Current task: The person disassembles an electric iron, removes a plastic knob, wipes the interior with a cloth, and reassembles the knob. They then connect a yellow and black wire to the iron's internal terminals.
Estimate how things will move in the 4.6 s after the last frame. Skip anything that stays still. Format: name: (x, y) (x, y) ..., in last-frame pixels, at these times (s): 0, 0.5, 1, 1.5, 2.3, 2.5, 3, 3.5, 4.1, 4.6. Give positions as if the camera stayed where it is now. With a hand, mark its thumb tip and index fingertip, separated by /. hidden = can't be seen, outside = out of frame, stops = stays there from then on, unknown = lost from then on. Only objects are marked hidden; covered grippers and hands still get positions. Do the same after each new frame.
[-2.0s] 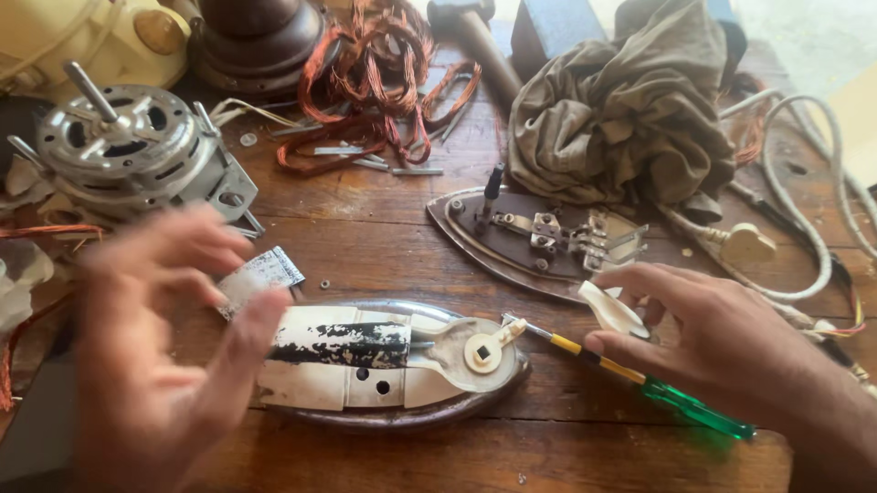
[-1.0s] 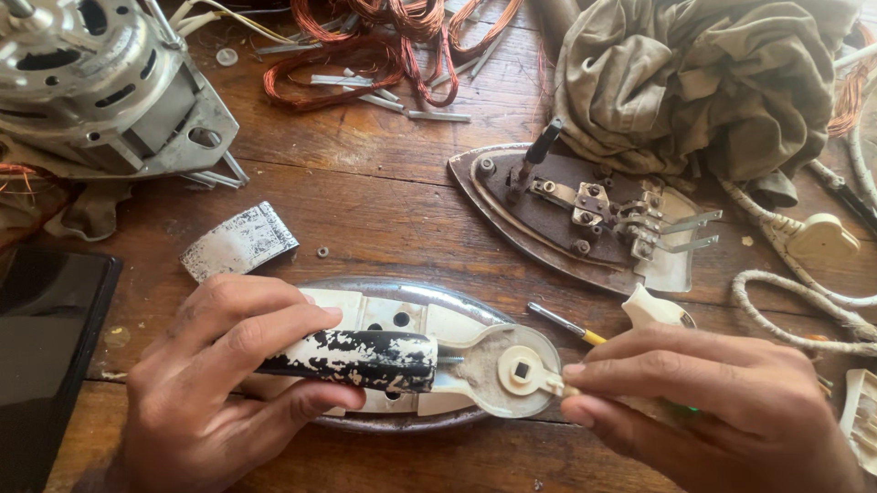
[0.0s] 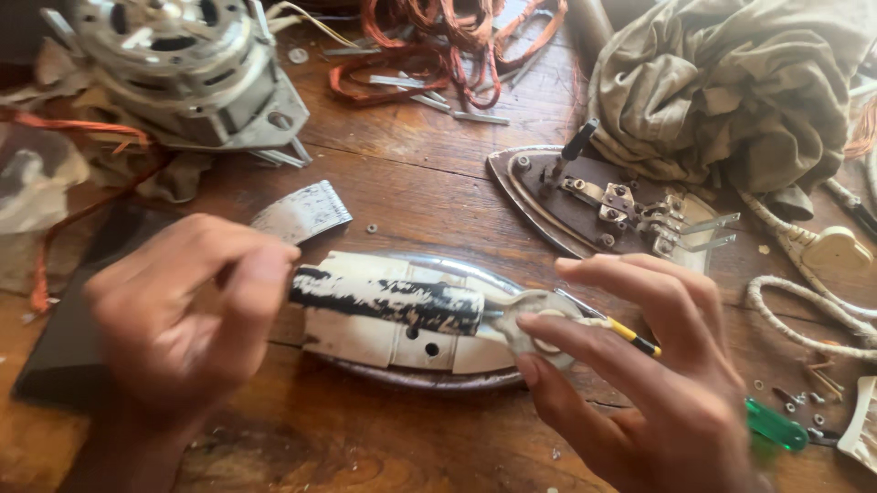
iron top cover with chipped handle: (428, 320) (425, 323) (395, 336) (395, 336) (390, 332) (419, 336) (516, 324) (699, 397) (692, 309) (634, 354)
long thin metal bolt: hidden hidden (206, 305) (211, 291) (253, 294) (274, 297) (338, 450) hidden hidden hidden
left hand: (267, 247)/(273, 249) (308, 294)/(328, 264) (223, 291)/(224, 279) (162, 298)/(179, 274) (187, 291)/(220, 302) (201, 305)/(240, 317) outside/(283, 478) unknown
right hand: (527, 361)/(536, 324) (513, 356)/(507, 310) outside (820, 262)/(803, 242) (420, 338)/(405, 286) (450, 332)/(432, 278) (610, 272)/(588, 242) (795, 357)/(771, 289) (726, 356)/(726, 271) (782, 294)/(755, 266)

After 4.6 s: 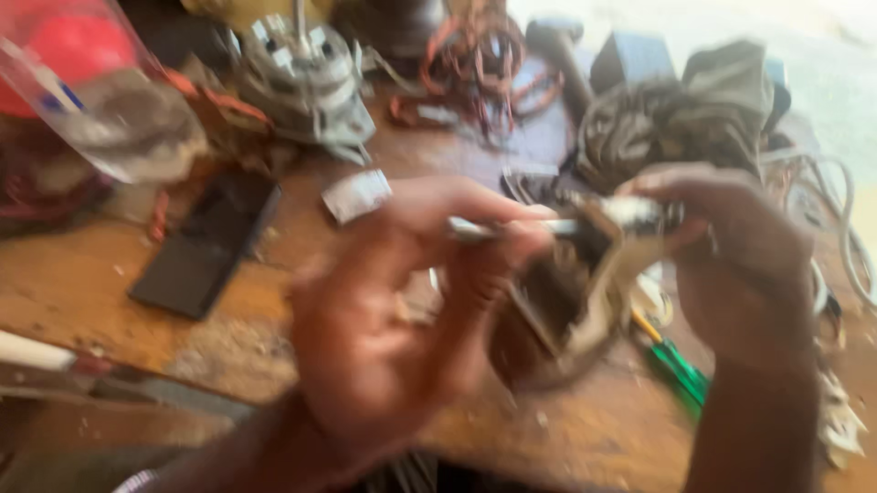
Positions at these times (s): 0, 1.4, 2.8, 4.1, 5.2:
iron top cover with chipped handle: (589, 281) (465, 292) (474, 273) (472, 283) (592, 143)
long thin metal bolt: (514, 229) (376, 248) (376, 248) (376, 248) hidden
crumpled khaki cloth: (678, 116) (678, 116) (678, 116) hidden (751, 41)
left hand: (554, 257)/(549, 242) (450, 347)/(432, 305) (477, 289)/(448, 240) (491, 286)/(471, 242) (571, 146)/(596, 96)
right hand: (669, 220)/(653, 201) (505, 275)/(482, 271) (650, 270)/(658, 252) unknown

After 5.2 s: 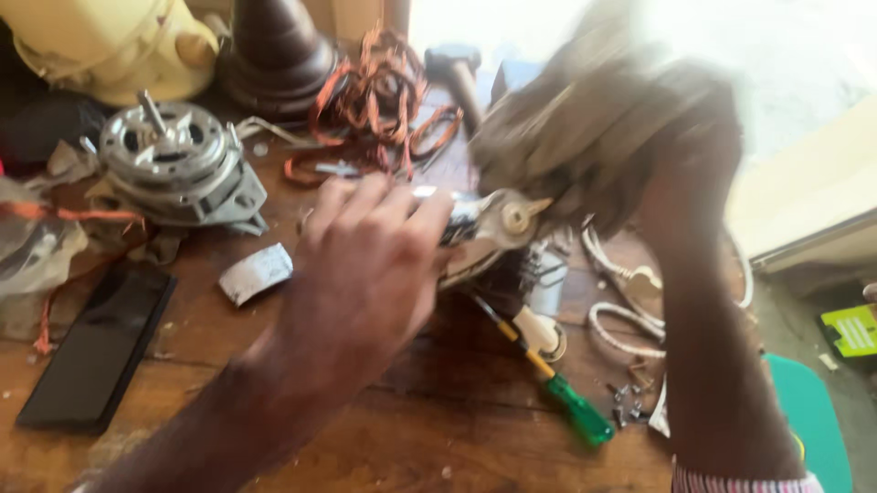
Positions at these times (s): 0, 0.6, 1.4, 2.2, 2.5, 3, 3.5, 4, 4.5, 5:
iron top cover with chipped handle: (459, 230) (478, 146) (452, 142) (468, 160) (465, 151) (366, 275) (351, 334) (356, 343) (362, 355) (336, 361)
crumpled khaki cloth: (596, 116) (568, 121) (548, 151) (554, 138) (548, 179) (608, 127) (547, 216) stops
small cream plastic lever: (519, 216) (519, 216) (519, 216) (519, 216) (519, 216) (519, 216) (519, 216) (425, 328) (432, 343) (419, 335)
left hand: (426, 252)/(441, 204) (472, 157)/(498, 108) (434, 142)/(453, 88) (436, 171)/(455, 113) (439, 162)/(460, 106) (368, 342)/(375, 270) (336, 375)/(334, 315) (350, 381)/(350, 324) (349, 389)/(351, 336) (337, 400)/(316, 342)
right hand: (654, 112)/(647, 102) (565, 110)/(590, 92) (551, 161)/(542, 141) (530, 125)/(526, 121) (541, 112)/(544, 121) (741, 32)/(755, 22) (496, 273)/(484, 255) (459, 327)/(455, 311) (464, 334)/(453, 327) (590, 290)/(587, 285)

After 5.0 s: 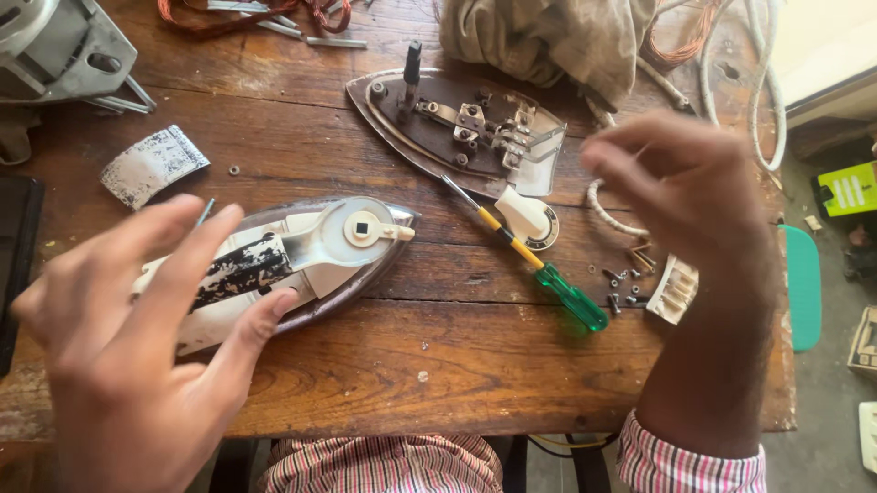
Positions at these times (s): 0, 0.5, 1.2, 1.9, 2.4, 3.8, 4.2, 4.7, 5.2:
cream plastic dial knob: (528, 219) (532, 220) (523, 278) (487, 311) (493, 311) (471, 276) (448, 283) stops
left hand: (274, 314)/(226, 248) (365, 377)/(354, 368) (385, 360)/(375, 332) (467, 354)/(460, 324) (454, 324)/(450, 293) (352, 368)/(344, 352) (343, 360)/(329, 342) (334, 286)/(297, 247) (296, 281)/(294, 242)
right hand: (594, 156)/(590, 150) (520, 196)/(528, 183) (593, 250)/(545, 236) (533, 279)/(494, 263) (547, 320)/(508, 290) (466, 311)/(450, 261) (416, 250)/(414, 204) (392, 237)/(396, 217) (395, 230)/(401, 213)

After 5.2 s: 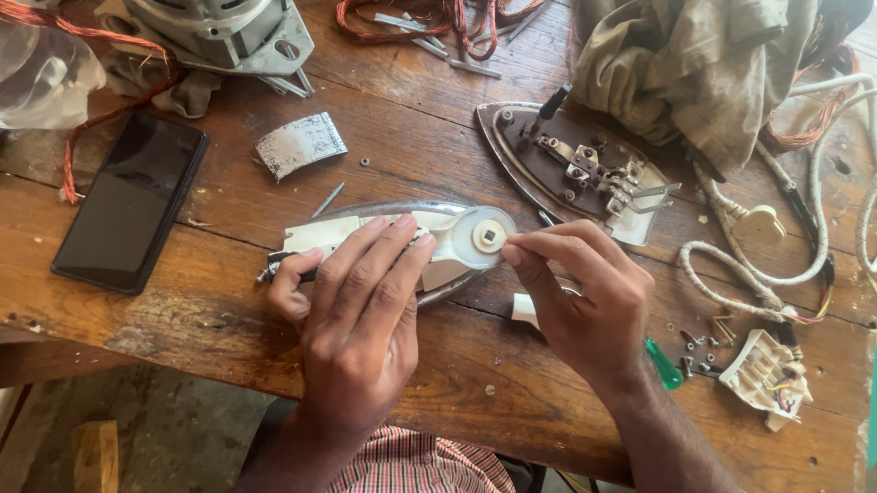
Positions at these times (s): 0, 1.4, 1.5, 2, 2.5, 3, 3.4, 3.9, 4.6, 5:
iron top cover with chipped handle: (391, 251) (391, 252) (392, 251) (395, 256) (413, 276) (565, 250) (733, 128) (635, 108) (631, 99) (628, 100)
small cream plastic lever: (492, 237) (487, 230) (488, 230) (494, 234) outside stops
left hand: (410, 277)/(426, 242) (401, 274)/(425, 243) (400, 274)/(424, 243) (404, 276)/(425, 243) (403, 298)/(404, 223) (613, 212)/(559, 127) (651, 53)/outside (513, 83)/(511, 38) (510, 85)/(504, 38) (504, 81)/(501, 36)
right hand: (508, 251)/(518, 237) (523, 226)/(494, 188) (526, 228)/(495, 182) (524, 228)/(534, 211) (560, 242)/(576, 225) (586, 394)/(669, 295) (844, 162)/outside (753, 144)/(787, 94) (752, 139)/(789, 101) (742, 140)/(779, 101)

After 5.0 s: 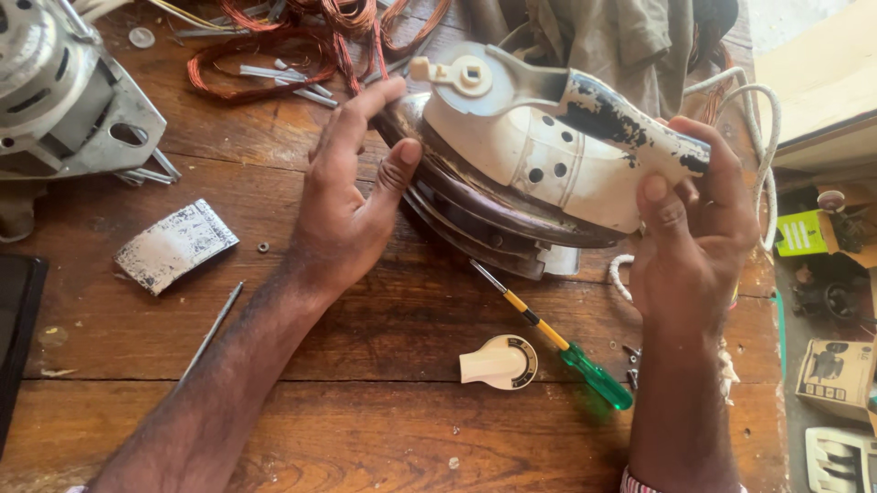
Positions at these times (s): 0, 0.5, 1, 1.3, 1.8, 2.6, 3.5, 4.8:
iron top cover with chipped handle: (541, 153) (539, 149) (552, 181) (533, 187) (528, 188) (526, 194) (490, 241) (513, 314)
iron soleplate with thermostat: (493, 244) (493, 244) (493, 244) (493, 244) (493, 244) (500, 259) (481, 307) (437, 246)
left hand: (408, 152)/(395, 90) (403, 151)/(395, 89) (443, 177)/(427, 116) (432, 177)/(420, 123) (429, 175)/(421, 119) (425, 182)/(415, 133) (406, 303)/(377, 193) (365, 358)/(372, 251)
right hand: (655, 184)/(679, 135) (652, 184)/(675, 129) (664, 208)/(680, 160) (636, 220)/(651, 169) (629, 227)/(643, 178) (622, 236)/(633, 183) (556, 309)/(572, 178) (596, 325)/(577, 265)

